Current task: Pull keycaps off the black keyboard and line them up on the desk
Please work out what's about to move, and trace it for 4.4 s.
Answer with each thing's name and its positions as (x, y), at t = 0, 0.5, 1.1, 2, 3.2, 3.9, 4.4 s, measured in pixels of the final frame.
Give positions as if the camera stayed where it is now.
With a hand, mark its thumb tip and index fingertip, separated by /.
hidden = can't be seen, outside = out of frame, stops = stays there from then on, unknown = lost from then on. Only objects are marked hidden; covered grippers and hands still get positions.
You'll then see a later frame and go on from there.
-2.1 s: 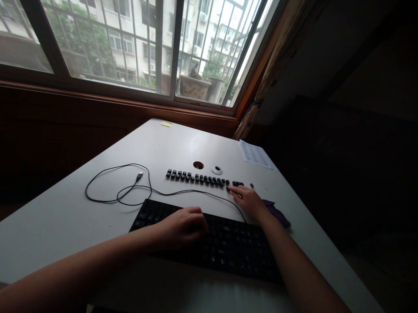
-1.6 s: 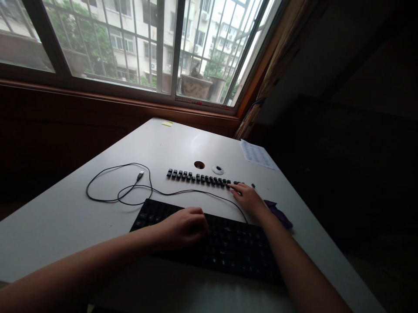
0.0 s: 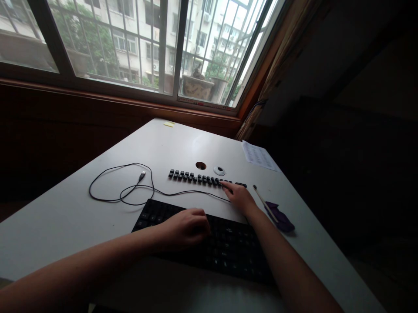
wire keycap puller with black handle: (230, 192) (230, 192) (245, 182) (253, 204) (235, 222) (243, 219) (248, 221)
left hand: (206, 236)/(209, 235) (206, 236)/(209, 235) (206, 237)/(210, 236) (207, 244)/(215, 239) (209, 253)/(221, 244) stops
right hand: (225, 189)/(220, 182) (226, 190)/(220, 184) (238, 180)/(237, 178) (253, 199)/(248, 197) (229, 226)/(229, 229) (234, 222)/(234, 224) (241, 222)/(239, 225)

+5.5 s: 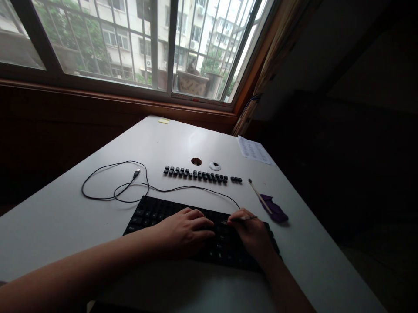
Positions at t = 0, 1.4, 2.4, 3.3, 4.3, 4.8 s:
wire keycap puller with black handle: (240, 219) (232, 219) (238, 220) (238, 224) (253, 212) (234, 223)
left hand: (205, 246)/(217, 237) (209, 238)/(219, 233) (208, 239)/(219, 232) (213, 239)/(228, 225) (210, 234)/(221, 228) (210, 231)/(216, 228)
right hand: (231, 220)/(231, 223) (227, 224)/(223, 223) (230, 222)/(229, 225) (232, 224)/(229, 226) (242, 214)/(241, 217) (233, 224)/(228, 224)

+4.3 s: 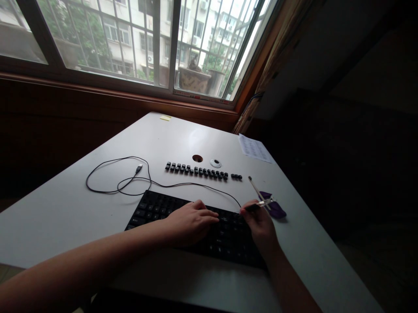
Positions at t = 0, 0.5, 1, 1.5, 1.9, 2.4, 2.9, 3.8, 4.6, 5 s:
wire keycap puller with black handle: (253, 207) (234, 218) (233, 219) (231, 223) (231, 221) (231, 227) (236, 227) (248, 234) (250, 190) (245, 183)
wide black keycap: hidden hidden hidden hidden hidden hidden (223, 215) (224, 212) (238, 185) (233, 181)
left hand: (210, 227)/(222, 222) (211, 224)/(217, 222) (216, 222)/(217, 221) (217, 222)/(218, 223) (217, 224)/(219, 221) (214, 222)/(220, 223) (214, 225)/(224, 218) (219, 213)/(219, 209) (218, 226)/(220, 223) (217, 228)/(220, 226)
right hand: (242, 209)/(241, 212) (233, 218)/(228, 218) (230, 223)/(229, 223) (237, 226)/(227, 222) (234, 225)/(227, 223) (240, 228)/(230, 225) (241, 227)/(231, 221) (236, 218)/(232, 206) (241, 187)/(241, 184) (236, 182)/(236, 179)

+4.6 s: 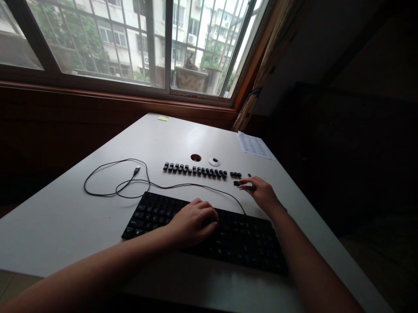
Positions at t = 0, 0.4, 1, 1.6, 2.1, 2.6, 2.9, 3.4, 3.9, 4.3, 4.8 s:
wire keycap puller with black handle: (249, 188) (245, 181) (250, 181) (237, 193) (236, 191) (231, 187) (231, 187) (230, 188) (227, 189) (227, 189) (251, 185)
right hand: (240, 185)/(240, 182) (236, 180)/(235, 177) (243, 176)/(240, 174) (242, 188)/(232, 178) (242, 188)/(231, 177) (233, 184)/(225, 174) (233, 185)/(224, 175) (231, 184)/(225, 176) (228, 184)/(220, 174) (229, 184)/(220, 175) (244, 178)/(240, 175)

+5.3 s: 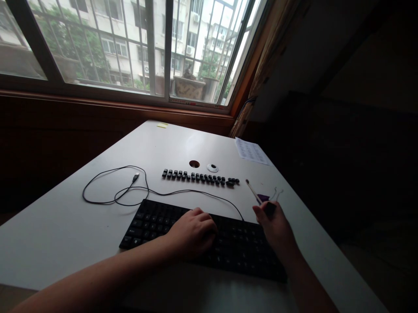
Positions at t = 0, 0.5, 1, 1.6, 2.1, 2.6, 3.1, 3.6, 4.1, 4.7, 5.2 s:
wire keycap puller with black handle: (264, 203) (287, 221) (258, 225) (255, 201) (236, 185) (235, 188) (234, 188) (231, 186) (229, 187) (236, 185) (235, 186)
left hand: (214, 237)/(218, 233) (216, 251)/(224, 235) (226, 266)/(236, 253) (226, 271)/(238, 256) (226, 268)/(237, 251) stops

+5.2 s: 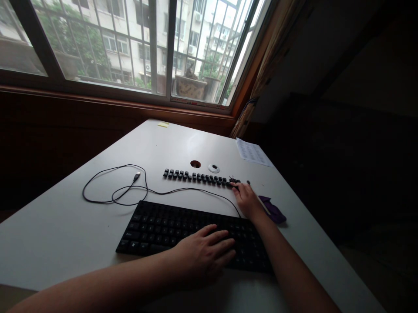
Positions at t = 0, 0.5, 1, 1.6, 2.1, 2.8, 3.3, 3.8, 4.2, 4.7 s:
wire keycap puller with black handle: (236, 187) (249, 188) (247, 214) (238, 221) (251, 218) (234, 214) (229, 213) (230, 212) (234, 213) (237, 211)
left hand: (226, 271)/(238, 253) (226, 271)/(238, 254) (226, 272)/(236, 253) (227, 272)/(236, 254) (227, 273)/(236, 253) (219, 229)/(217, 221) (216, 225)/(216, 217) (219, 227)/(214, 217) (220, 226)/(217, 218) (217, 228)/(220, 220)
right hand: (235, 189)/(231, 184) (246, 191)/(244, 192) (241, 216)/(235, 214) (234, 225)/(231, 224) (242, 219)/(241, 221) (225, 219)/(225, 220) (219, 216)/(219, 216) (220, 215)/(223, 215) (226, 214)/(225, 218) (231, 213)/(229, 220)

